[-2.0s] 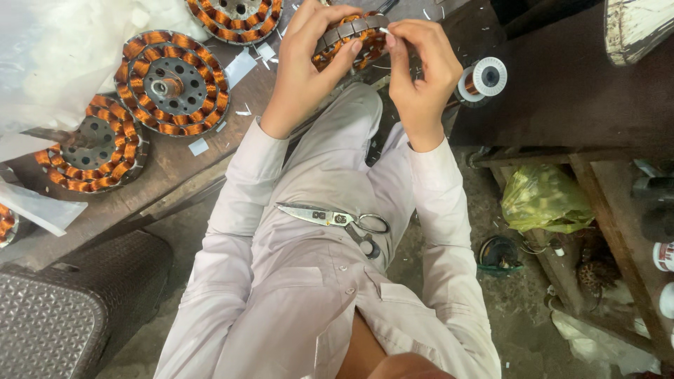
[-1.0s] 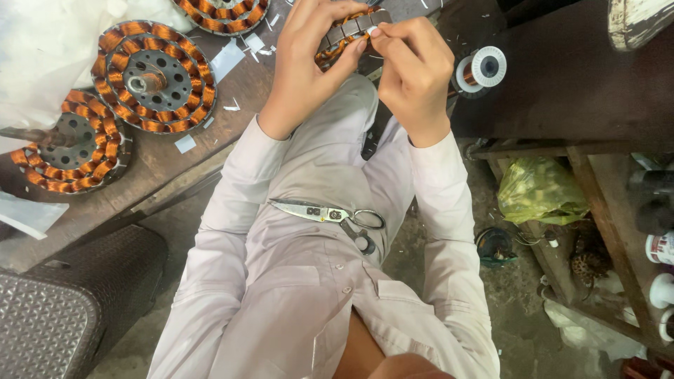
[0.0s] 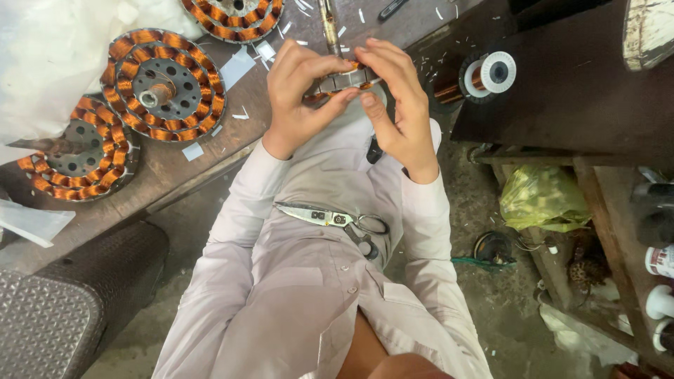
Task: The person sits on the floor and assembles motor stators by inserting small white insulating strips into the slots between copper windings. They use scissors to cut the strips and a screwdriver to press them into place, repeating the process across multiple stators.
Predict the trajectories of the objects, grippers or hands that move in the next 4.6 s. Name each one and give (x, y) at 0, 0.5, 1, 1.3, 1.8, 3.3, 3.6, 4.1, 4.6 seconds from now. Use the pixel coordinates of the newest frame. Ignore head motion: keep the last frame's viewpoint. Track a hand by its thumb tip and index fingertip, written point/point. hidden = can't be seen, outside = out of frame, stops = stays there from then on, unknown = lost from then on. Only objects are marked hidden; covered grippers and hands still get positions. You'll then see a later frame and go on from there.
copper-wound stator with shaft: (343, 82) (345, 76) (331, 48) (318, 46) (326, 55) (324, 18) stops
small white insulating strip: (352, 72) (353, 64) (345, 33) hidden hidden hidden hidden hidden hidden
small white insulating strip: (193, 152) (193, 152) (193, 152) (193, 152) (197, 153) (344, 140) (342, 142) stops
left hand: (359, 91)/(343, 64) (363, 86)/(352, 56) (346, 51)/(337, 25) (250, 134)/(239, 124) (200, 196)/(186, 186) (346, 144)/(351, 140) stops
right hand: (357, 94)/(363, 57) (350, 88)/(363, 46) (345, 61)/(350, 17) (347, 25)/(351, 9) (342, 33)/(352, 30) (353, 147)/(354, 142) stops

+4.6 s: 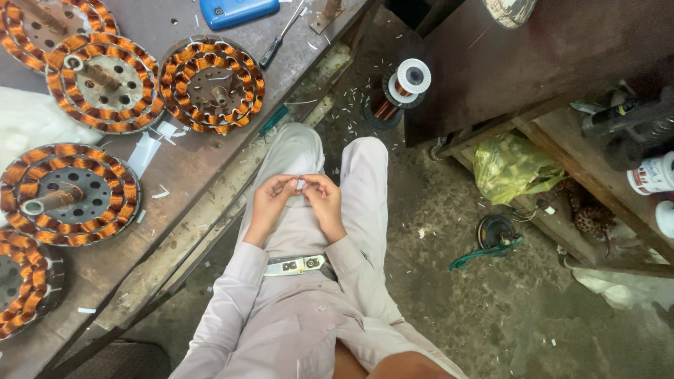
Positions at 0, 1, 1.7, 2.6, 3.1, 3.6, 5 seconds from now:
copper-wound stator with shaft: (212, 85) (212, 85) (212, 85) (212, 85) (212, 85) (212, 85) (232, 100)
left hand: (295, 183)/(298, 177) (296, 185)/(296, 175) (298, 183)/(300, 180) (300, 185)/(299, 183) (295, 183)/(294, 183) (274, 170)/(269, 165) (230, 98)/(195, 79)

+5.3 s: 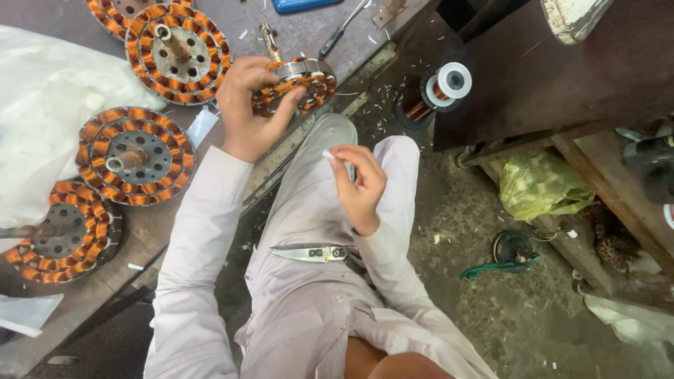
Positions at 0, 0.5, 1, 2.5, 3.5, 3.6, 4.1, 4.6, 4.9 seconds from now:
copper-wound stator with shaft: (295, 85) (305, 85) (306, 85) (311, 89) (314, 86) (313, 88) (311, 91) (318, 111) (317, 123)
small white insulating strip: (327, 155) (312, 81) (309, 80) (311, 82) (305, 77) (306, 80) (308, 77) (322, 104) (325, 110)
left hand: (301, 89)/(270, 76) (304, 91)/(293, 80) (304, 92)/(294, 81) (307, 100)/(300, 88) (305, 93)/(291, 77) (304, 92)/(286, 67) (303, 92)/(295, 58) (328, 113)/(313, 82) (332, 120)/(317, 86)
right hand: (333, 159)/(337, 154) (328, 94)/(321, 82) (321, 89)/(319, 82) (327, 92)/(320, 86) (317, 91)/(303, 77) (322, 96)/(304, 80) (323, 92)/(308, 80) (311, 123)/(317, 62) (316, 131)/(323, 84)

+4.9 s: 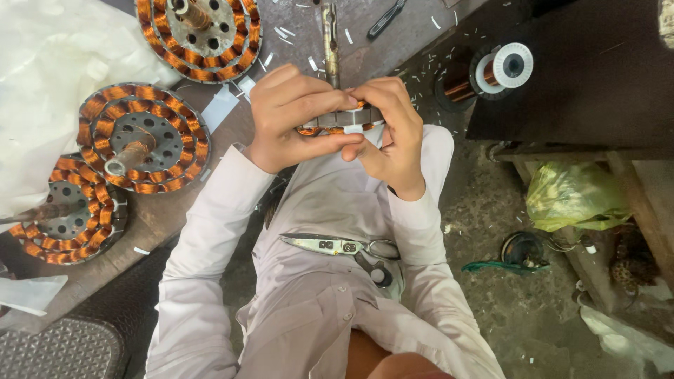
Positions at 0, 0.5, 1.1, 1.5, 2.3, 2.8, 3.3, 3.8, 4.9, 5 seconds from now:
copper-wound stator with shaft: (340, 118) (345, 115) (324, 118) (326, 131) (295, 113) (279, 107) (278, 112) (291, 99) (283, 89) (282, 88)
small white insulating strip: (353, 128) (356, 122) (324, 125) (328, 127) hidden hidden hidden hidden (278, 88) (278, 87)
left hand: (360, 139)/(348, 100) (361, 130)/(350, 93) (339, 133)/(316, 100) (343, 150)/(318, 114) (310, 124)/(286, 93) (303, 99)/(287, 54) (298, 104)/(277, 67) (303, 107)/(285, 74) (289, 108)/(268, 74) (288, 107)/(268, 74)
right hand: (339, 156)/(355, 92) (340, 146)/(357, 88) (307, 158)/(330, 91) (312, 172)/(334, 104) (281, 145)/(309, 84) (252, 149)/(278, 78) (250, 154)/(277, 69) (290, 121)/(322, 42) (291, 102)/(308, 64) (290, 100)/(308, 63)

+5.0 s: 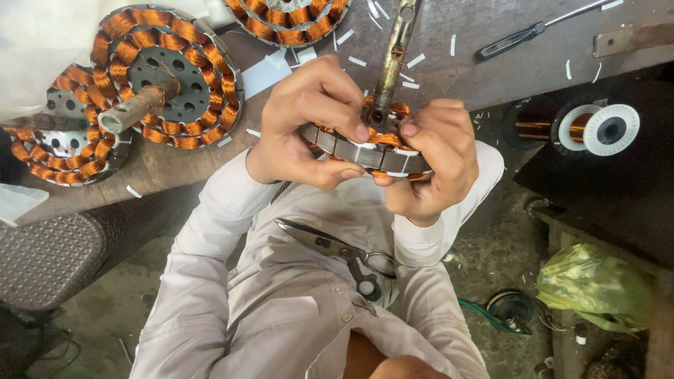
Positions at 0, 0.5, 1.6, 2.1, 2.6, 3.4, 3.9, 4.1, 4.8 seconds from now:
copper-wound stator with shaft: (366, 151) (372, 150) (389, 129) (387, 126) (389, 121) (421, 116) (438, 125) (435, 100) (410, 134)
black-handled screwdriver: (541, 26) (541, 26) (541, 26) (541, 26) (541, 26) hidden hidden hidden (514, 225)
left hand: (363, 175)/(358, 132) (366, 168)/(360, 127) (368, 164)/(379, 107) (370, 162)/(381, 107) (374, 156)/(370, 96) (378, 113)/(406, 110) (396, 128)/(392, 118) (388, 135)/(394, 144) (386, 143)/(386, 102)
right hand: (370, 166)/(413, 132) (372, 172)/(418, 127) (426, 144)/(447, 138) (426, 140)/(428, 139) (425, 135)/(431, 135) outside unknown

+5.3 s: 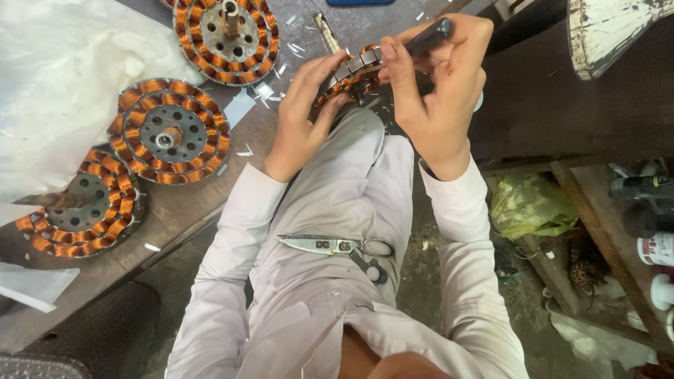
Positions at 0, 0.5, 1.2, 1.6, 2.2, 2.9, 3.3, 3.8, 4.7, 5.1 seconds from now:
copper-wound stator with shaft: (353, 76) (361, 67) (352, 73) (351, 75) (347, 71) (348, 70) (330, 63) (324, 70) stops
large metal scissors: (338, 245) (338, 245) (338, 245) (338, 245) (338, 245) (338, 245) (338, 245) (338, 245) (345, 252) (281, 214)
black-handled screwdriver: (405, 49) (418, 72) (397, 104) (446, 100) (440, 61) (434, 93) (422, 66) (376, 56) stops
long white insulating paper strip: (238, 107) (238, 107) (238, 107) (238, 107) (238, 107) (238, 107) (238, 107) (252, 129) (278, 169) (245, 162)
left hand: (345, 98)/(339, 56) (337, 93)/(339, 47) (344, 87)/(332, 55) (342, 89)/(331, 61) (339, 87)/(329, 57) (337, 79)/(329, 50) (309, 60)/(293, 22) (287, 124)/(263, 95) (259, 192)/(255, 180) (222, 192)/(208, 177)
right hand: (387, 42)/(429, 29) (412, 60)/(451, 62) (386, 100)/(420, 103) (438, 97)/(469, 103) (433, 45)/(460, 25) (458, 95)/(454, 83) (407, 54)/(413, 45) (390, 182)/(390, 164) (352, 273)/(369, 264) (284, 244)/(286, 236)

